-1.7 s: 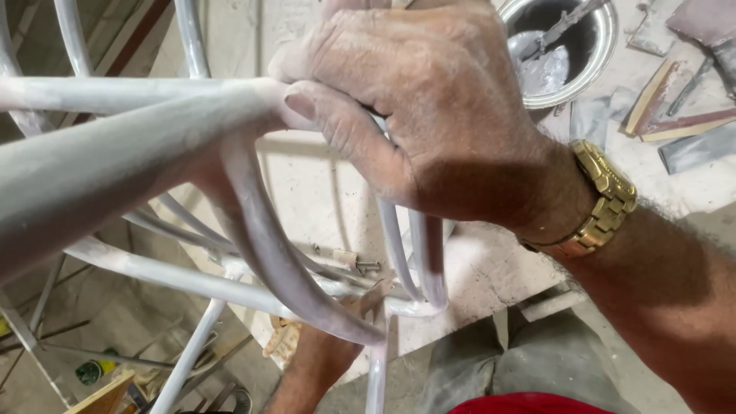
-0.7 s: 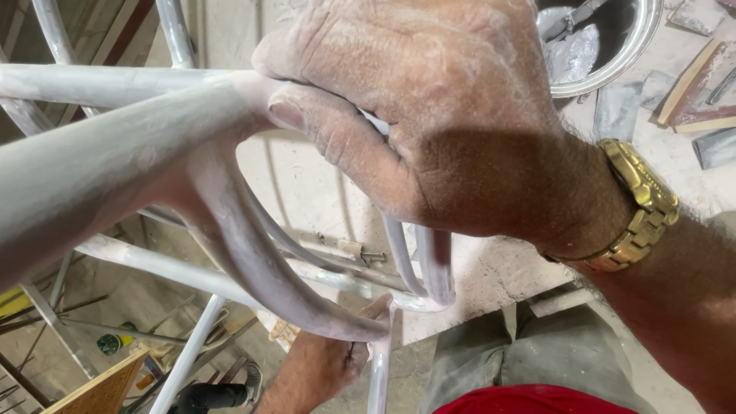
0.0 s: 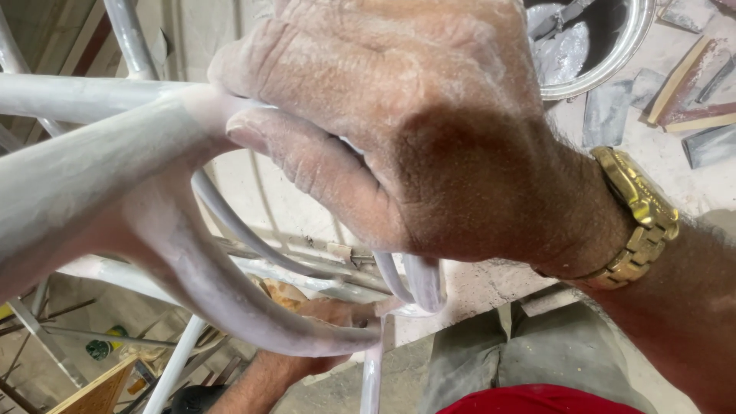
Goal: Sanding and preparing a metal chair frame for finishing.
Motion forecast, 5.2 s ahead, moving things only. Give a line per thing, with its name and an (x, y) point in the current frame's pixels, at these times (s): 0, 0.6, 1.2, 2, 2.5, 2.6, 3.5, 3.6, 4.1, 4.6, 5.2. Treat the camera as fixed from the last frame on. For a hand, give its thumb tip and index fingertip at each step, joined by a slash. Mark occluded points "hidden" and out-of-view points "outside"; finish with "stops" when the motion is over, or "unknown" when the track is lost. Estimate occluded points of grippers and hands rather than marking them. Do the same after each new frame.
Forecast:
gray tubular metal chair frame: (219, 265) (216, 266) (229, 261) (233, 261) (241, 252) (253, 249) (257, 252) (255, 258) (241, 258) (232, 283) (297, 251)
small folded piece of sandpaper: (385, 307) (353, 311) (371, 305) (393, 296) (399, 297) (386, 303) (380, 312) (378, 315) (374, 289) (381, 318) (420, 327)
left hand: (366, 340)/(374, 321) (354, 342)/(360, 303) (339, 353)/(346, 340) (375, 324)/(378, 307) (377, 331)/(373, 325) (380, 324)/(379, 313) (377, 343)/(384, 333) (379, 343)/(384, 326) (382, 322)/(374, 297) (385, 344)/(380, 319) (378, 351)/(387, 327)
right hand: (303, 146)/(270, 105) (298, 153)/(283, 101) (310, 154)/(272, 111) (318, 165)/(275, 136) (289, 155)/(273, 129) (282, 155)/(273, 124) (269, 166)/(268, 148) (275, 186)/(256, 157) (263, 218)/(239, 176) (251, 266)/(233, 220) (291, 220)/(284, 187)

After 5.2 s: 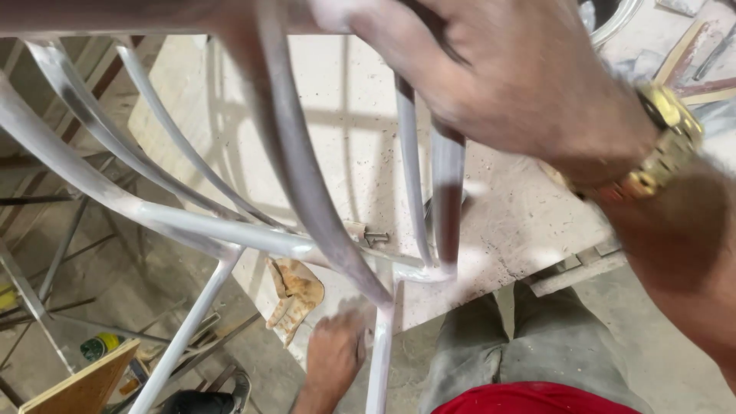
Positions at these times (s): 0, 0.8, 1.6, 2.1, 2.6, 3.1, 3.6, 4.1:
gray tubular metal chair frame: (305, 190) (304, 199) (314, 197) (335, 188) (326, 187) (338, 194) (349, 188) (322, 173)
small folded piece of sandpaper: (408, 289) (460, 304) (399, 282) (381, 272) (414, 293) (411, 282) (437, 288) (487, 284)
left hand: (359, 328)/(370, 303) (353, 336)/(344, 292) (363, 324)/(370, 314) (350, 317)/(355, 302) (366, 284)/(371, 265) (368, 308)/(374, 277) (375, 296)/(354, 253) (320, 280)/(302, 247)
right hand: (377, 33)/(365, 25) (472, 320)/(458, 310) (414, 306)/(407, 281) (400, 302)/(387, 271) (431, 316)/(417, 291) (432, 303)/(422, 280) (467, 312)/(458, 289) (514, 298)/(502, 276)

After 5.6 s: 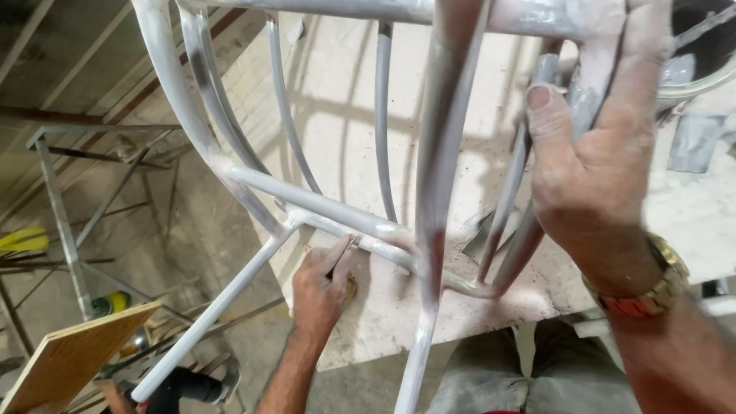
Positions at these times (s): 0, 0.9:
gray tubular metal chair frame: (385, 195) (392, 178)
small folded piece of sandpaper: (344, 251) (365, 246)
left hand: (347, 257)/(348, 238) (359, 269)/(370, 241)
right hand: (542, 96)/(625, 10) (548, 107)/(632, 26)

